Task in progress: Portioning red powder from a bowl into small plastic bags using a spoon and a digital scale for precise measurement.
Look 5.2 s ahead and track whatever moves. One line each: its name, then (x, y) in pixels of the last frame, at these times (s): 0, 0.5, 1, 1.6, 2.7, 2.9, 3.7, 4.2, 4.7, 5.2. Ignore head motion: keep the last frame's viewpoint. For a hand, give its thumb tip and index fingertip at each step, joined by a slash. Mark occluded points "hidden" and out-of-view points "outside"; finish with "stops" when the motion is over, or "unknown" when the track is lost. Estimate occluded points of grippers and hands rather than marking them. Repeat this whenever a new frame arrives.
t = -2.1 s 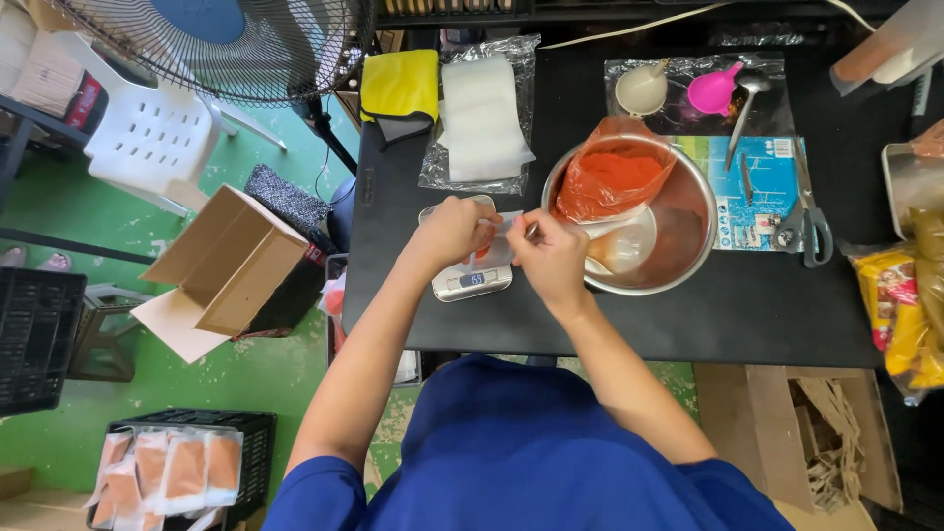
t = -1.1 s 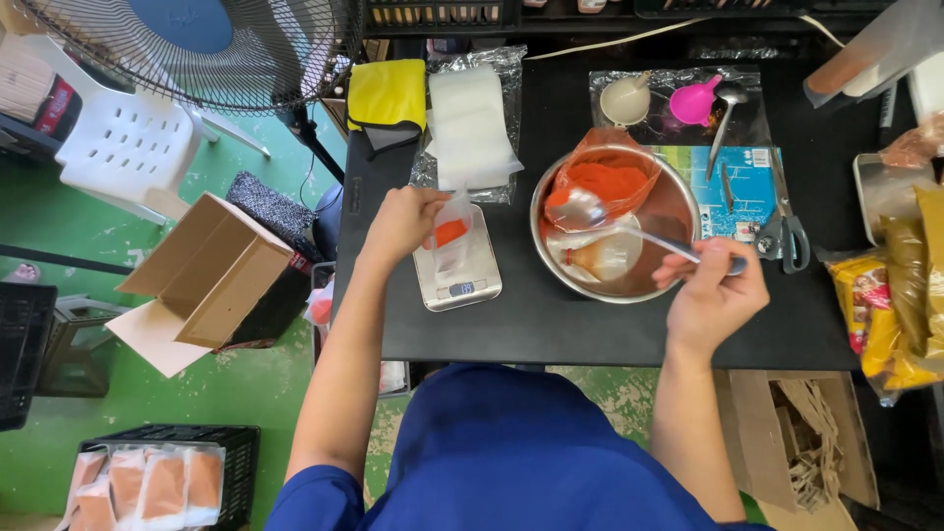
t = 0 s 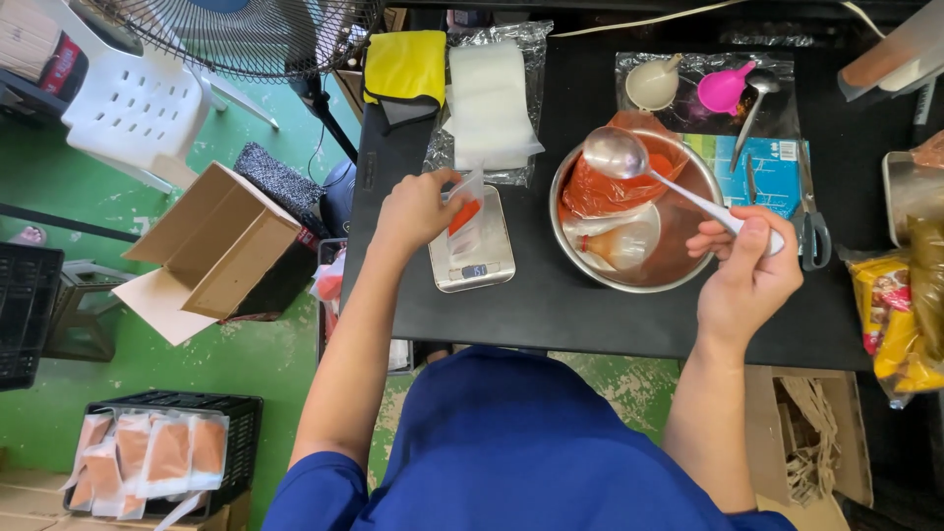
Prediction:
long metal spoon: (676, 187) (533, 213) (516, 212) (605, 226) (679, 200) (675, 196) (659, 183) (658, 180) (701, 196) (698, 193)
small clear plastic pouch: (465, 215) (494, 221) (483, 224) (472, 209) (468, 206) (468, 206) (474, 205) (500, 210) (509, 207) (513, 207)
left hand: (466, 196)/(455, 184) (482, 202)/(490, 200) (481, 203)/(487, 203) (459, 184)/(466, 182) (463, 241)/(426, 181) (450, 229)/(429, 186) (461, 188)/(468, 187) (484, 198)/(492, 195) (494, 194)/(500, 192) (501, 193)/(506, 192)
right hand: (758, 220)/(733, 215) (547, 194)/(544, 207) (509, 194)/(506, 213) (685, 225)/(663, 236) (596, 189)/(623, 144) (645, 177)/(682, 134) (693, 181)/(678, 188) (713, 183)/(688, 184) (780, 212)/(749, 211) (777, 207)/(747, 208)

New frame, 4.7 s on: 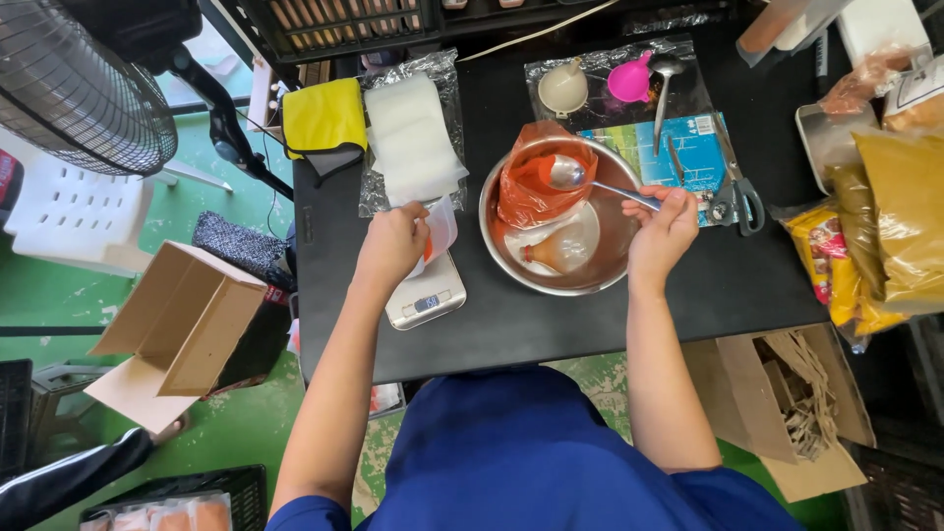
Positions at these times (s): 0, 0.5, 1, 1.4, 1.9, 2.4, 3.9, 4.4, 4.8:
long metal spoon: (611, 189) (606, 186) (605, 185) (601, 186) (516, 216) (544, 186) (588, 183) (571, 210) (571, 210)
small clear plastic pouch: (437, 235) (439, 233) (440, 232) (438, 232) (440, 240) (428, 229) (403, 228) (405, 227) (419, 266)
left hand: (418, 225)/(426, 221) (423, 223)/(430, 220) (424, 224)/(431, 219) (420, 222)/(427, 217) (431, 217)/(432, 213) (409, 217)/(411, 212) (389, 210)/(377, 208) (433, 261)/(367, 212) (408, 259)/(415, 263)
right hand: (686, 190)/(660, 194) (682, 186)/(657, 191) (686, 188)/(662, 191) (687, 191)/(664, 194) (570, 194)/(550, 213) (595, 192)/(574, 200) (661, 183)/(637, 189) (456, 228)/(431, 183) (397, 254)/(406, 256)

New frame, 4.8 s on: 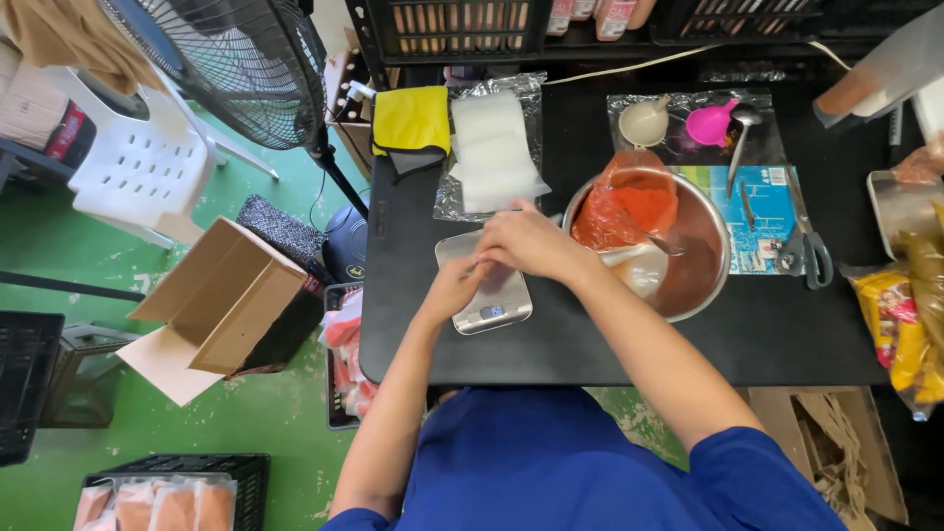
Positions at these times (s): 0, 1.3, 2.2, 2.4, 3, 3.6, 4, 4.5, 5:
small clear plastic pouch: (494, 271) (372, 175) (412, 149) stops
small clear plastic pouch: hidden hidden (499, 171) (534, 178) (560, 226) (491, 212) (487, 213) (464, 216) (479, 221)
left hand: (492, 263)/(496, 268) (349, 147)/(365, 166) (490, 203)/(494, 206) (541, 215)/(546, 213) (569, 245)/(574, 247) (505, 218)/(510, 217) (474, 225)/(468, 226) (393, 207)/(396, 204) (404, 212)/(414, 222)
right hand: (483, 256)/(490, 259) (534, 295)/(530, 303) (599, 309)/(594, 306) (596, 286)/(595, 267) (559, 242)/(548, 246) (508, 234)/(505, 245) (477, 257)/(474, 253) (506, 243)/(511, 211) (523, 244)/(528, 202)

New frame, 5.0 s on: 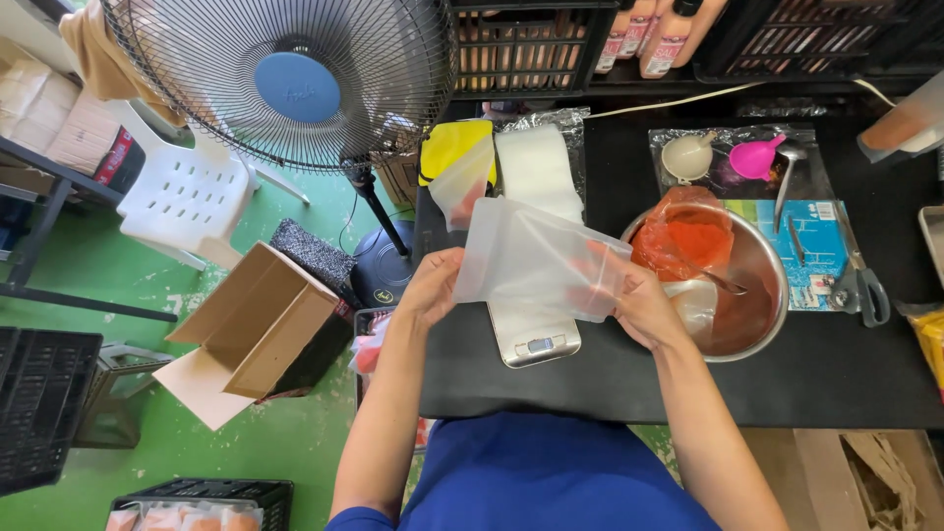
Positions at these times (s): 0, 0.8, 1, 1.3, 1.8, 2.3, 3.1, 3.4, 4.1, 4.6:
long metal spoon: (714, 277) (714, 277) (714, 277) (714, 277) (714, 277) (714, 277) (763, 276) (712, 275) (713, 266) (743, 256)
small clear plastic pouch: (540, 261) (540, 263) (546, 260) (547, 264) (548, 299) (584, 333) (617, 314) (595, 313) (579, 307) (557, 287)
clear plastic funnel: (692, 308) (692, 308) (692, 308) (692, 308) (692, 308) (677, 313) (657, 262) (623, 258) (605, 260) (620, 246)
left hand: (465, 252)/(474, 261) (478, 261)/(466, 240) (473, 249)/(471, 245) (479, 244)/(484, 255) (576, 356)/(600, 269) (602, 298)/(592, 266) (644, 324)/(618, 252) (623, 317)/(588, 252) (601, 319)/(567, 256) (593, 300)/(580, 238)
right hand: (585, 285)/(588, 243) (591, 289)/(591, 245) (584, 288)/(587, 246) (586, 295)/(591, 252) (584, 319)/(585, 284) (687, 328)/(689, 319) (761, 290)/(759, 273) (708, 291)/(717, 274) (737, 272)/(723, 268) (788, 271)/(775, 264)

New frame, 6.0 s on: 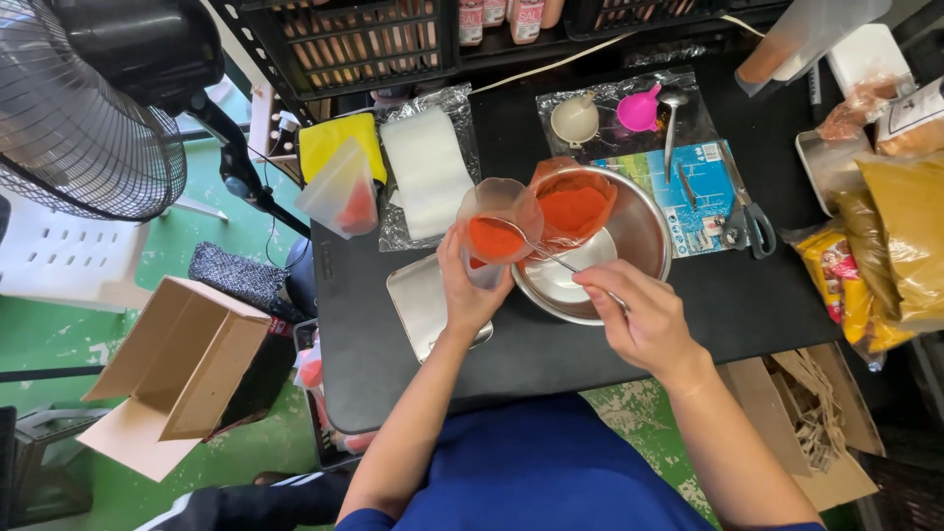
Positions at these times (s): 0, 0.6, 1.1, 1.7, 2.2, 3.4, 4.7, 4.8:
long metal spoon: (558, 261) (582, 219) (597, 223) (591, 214) (547, 268) (599, 222) (502, 236) (501, 242)
small clear plastic pouch: (481, 276) (473, 268) (468, 269) (492, 261) (476, 276) (451, 275) (432, 295) (427, 300)
clear plastic funnel: (499, 223) (487, 215) (490, 220) (514, 213) (493, 223) (464, 225) (441, 246) (441, 253)
left hand: (510, 264)/(461, 222) (492, 271)/(453, 227) (484, 282)/(456, 227) (505, 277)/(479, 216) (498, 266)/(450, 228) (464, 273)/(429, 230) (474, 293)/(390, 242) (460, 304)/(383, 253)
right hand: (589, 283)/(573, 279) (590, 224)/(586, 221) (648, 228)/(635, 223) (650, 214)/(628, 214) (574, 295)/(561, 288) (648, 229)/(637, 223) (557, 231)/(537, 230) (556, 234)/(536, 233)

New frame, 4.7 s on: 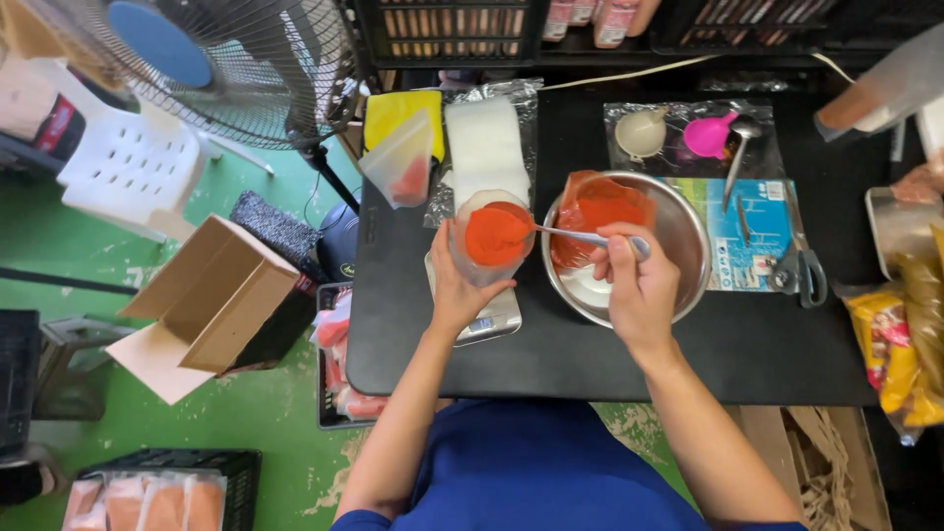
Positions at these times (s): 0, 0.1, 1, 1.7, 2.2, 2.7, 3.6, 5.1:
long metal spoon: (561, 232) (558, 237) (677, 233) (655, 245) (665, 247) (670, 240) (667, 241) (694, 222)
small clear plastic pouch: (475, 277) (468, 282) (467, 292) (466, 291) (476, 291) (476, 291) (496, 277) (490, 286)
clear plastic funnel: (493, 232) (490, 239) (481, 244) (474, 244) (476, 250) (476, 250) (456, 240) (471, 245)
left hand: (514, 285)/(443, 219) (499, 292)/(433, 228) (437, 263)/(439, 261) (436, 266)/(438, 263) (415, 281)/(395, 253) (483, 292)/(428, 241) (491, 281)/(405, 210) (496, 286)/(423, 212)
right hand: (619, 235)/(598, 231) (618, 238)/(597, 234) (753, 272)/(732, 261) (703, 248)/(690, 245) (719, 263)/(709, 257) (728, 256)/(716, 249) (721, 252)/(708, 246) (763, 227)/(750, 232)

